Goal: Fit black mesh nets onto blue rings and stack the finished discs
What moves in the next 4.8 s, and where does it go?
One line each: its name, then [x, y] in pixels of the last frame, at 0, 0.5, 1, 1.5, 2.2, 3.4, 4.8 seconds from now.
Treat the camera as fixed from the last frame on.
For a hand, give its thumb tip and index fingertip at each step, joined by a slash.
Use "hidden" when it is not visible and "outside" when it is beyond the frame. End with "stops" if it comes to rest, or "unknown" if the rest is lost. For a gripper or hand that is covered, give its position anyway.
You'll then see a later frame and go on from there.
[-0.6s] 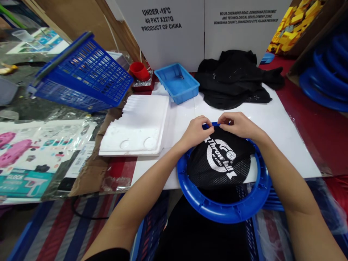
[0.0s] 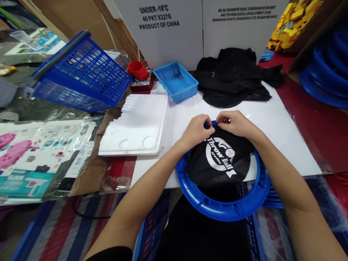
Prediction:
blue plastic ring: [223, 170] [222, 169] [226, 144] [224, 143] [216, 176] [215, 174] [215, 173]
black mesh net with Throw Ball logo: [219, 157] [218, 157] [220, 140] [220, 138] [214, 173] [214, 166] [213, 167]
left hand: [210, 128]/[210, 127] [210, 128]/[215, 129] [198, 125]/[197, 117] [198, 120]/[196, 114] [212, 139]/[211, 139] [211, 127]/[213, 128] [205, 132]/[198, 133]
right hand: [220, 124]/[217, 125] [220, 125]/[216, 125] [241, 113]/[240, 111] [232, 125]/[232, 126] [217, 141]/[214, 137] [217, 128]/[217, 130] [243, 104]/[253, 112]

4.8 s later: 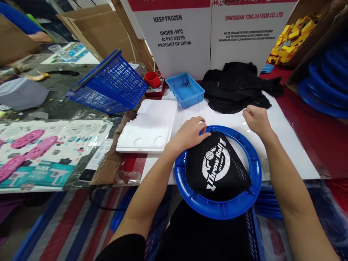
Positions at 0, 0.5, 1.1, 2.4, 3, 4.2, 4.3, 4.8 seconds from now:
blue plastic ring: [218, 172] [224, 180] [224, 174] [224, 169] stops
black mesh net with Throw Ball logo: [216, 166] [221, 173] [220, 169] [219, 163] [218, 162] stops
left hand: [210, 133]/[204, 135] [221, 146]/[221, 144] [214, 151]/[216, 140] [212, 130]/[212, 131] [211, 129]/[212, 126] [215, 128]/[216, 129] [215, 128]/[216, 130] [216, 131]/[216, 132]
right hand: [244, 110]/[254, 117] [220, 140]/[215, 132] [224, 145]/[214, 138] [224, 127]/[223, 130] [224, 127]/[222, 129] [220, 128]/[218, 130] [220, 128]/[219, 129] [221, 132]/[216, 134]

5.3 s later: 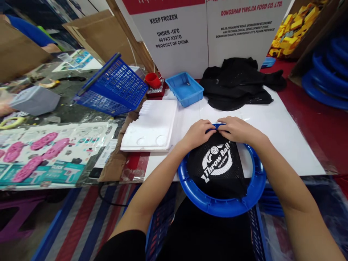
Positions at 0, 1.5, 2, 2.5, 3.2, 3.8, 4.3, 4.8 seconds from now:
blue plastic ring: [221, 170] [224, 153] [223, 152] [223, 152] [220, 153] [220, 152] [222, 153] [223, 155]
black mesh net with Throw Ball logo: [216, 162] [222, 146] [221, 145] [221, 146] [219, 146] [219, 147] [220, 148] [221, 148]
left hand: [215, 130]/[216, 131] [205, 121]/[206, 122] [204, 118]/[206, 121] [205, 119]/[207, 120] [208, 121]/[211, 121] [216, 131]/[218, 125] [217, 139]/[220, 123] [218, 141]/[219, 124]
right hand: [221, 132]/[218, 134] [229, 119]/[228, 123] [229, 119]/[227, 121] [232, 116]/[231, 120] [231, 117]/[229, 122] [233, 118]/[230, 122] [238, 118]/[233, 123] [236, 119]/[230, 120]

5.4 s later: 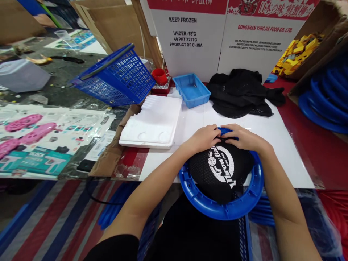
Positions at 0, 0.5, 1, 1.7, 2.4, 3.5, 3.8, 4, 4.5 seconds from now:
blue plastic ring: [221, 173] [222, 173] [221, 172] [221, 171] [220, 170] [218, 164] [216, 165] stops
black mesh net with Throw Ball logo: [220, 167] [221, 165] [221, 163] [220, 162] [219, 162] [215, 158] [213, 158] stops
left hand: [219, 140]/[219, 137] [216, 132]/[217, 133] [215, 131]/[218, 130] [219, 130]/[220, 132] [219, 135]/[220, 135] [218, 133]/[220, 128] [216, 133]/[212, 128] [216, 131]/[217, 125] [219, 126]/[220, 127]
right hand: [227, 141]/[220, 139] [229, 133]/[227, 135] [229, 131]/[226, 135] [222, 132]/[221, 134] [229, 129]/[230, 129] [232, 131]/[230, 129] [229, 136]/[228, 132] [226, 132]/[224, 131] [224, 125]/[223, 129]

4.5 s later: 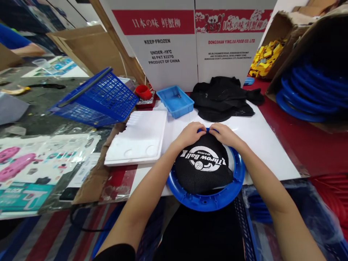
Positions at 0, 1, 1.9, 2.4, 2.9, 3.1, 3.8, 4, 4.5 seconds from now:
blue plastic ring: [206, 170] [207, 169] [207, 168] [211, 155] [214, 159] [213, 165] stops
black mesh net with Throw Ball logo: [203, 162] [203, 162] [204, 160] [208, 150] [210, 156] [210, 164] stops
left hand: [205, 132]/[207, 133] [205, 135]/[207, 134] [204, 138]/[214, 137] [203, 135]/[201, 128] [206, 142]/[206, 135] [205, 146]/[201, 141] [206, 146]/[204, 148] [204, 144]/[207, 141] [200, 137]/[203, 138]
right hand: [210, 131]/[210, 134] [216, 128]/[215, 129] [216, 133]/[215, 136] [217, 138]/[215, 137] [218, 139]/[220, 140] [221, 148]/[224, 146] [222, 146]/[226, 143] [224, 146]/[227, 144] [225, 143]/[229, 142]

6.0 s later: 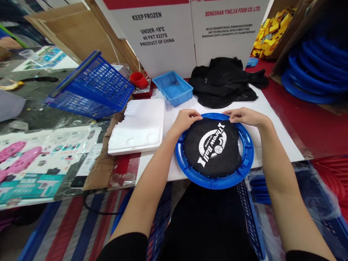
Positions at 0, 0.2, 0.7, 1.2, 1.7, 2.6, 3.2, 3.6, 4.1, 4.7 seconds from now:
left hand: [202, 118]/[202, 118] [202, 118]/[201, 119] [208, 129]/[209, 124] [204, 125]/[203, 124] [205, 118]/[206, 119] [205, 118]/[206, 118] [206, 117]/[207, 118] [209, 124]/[214, 121] [210, 119]/[212, 121] [210, 118]/[212, 117]
right hand: [230, 122]/[233, 125] [230, 123]/[231, 124] [224, 127]/[217, 123] [221, 129]/[222, 127] [224, 121]/[226, 122] [224, 121]/[223, 122] [221, 118]/[217, 119] [216, 125]/[210, 122] [215, 123]/[212, 123] [216, 117]/[215, 119]

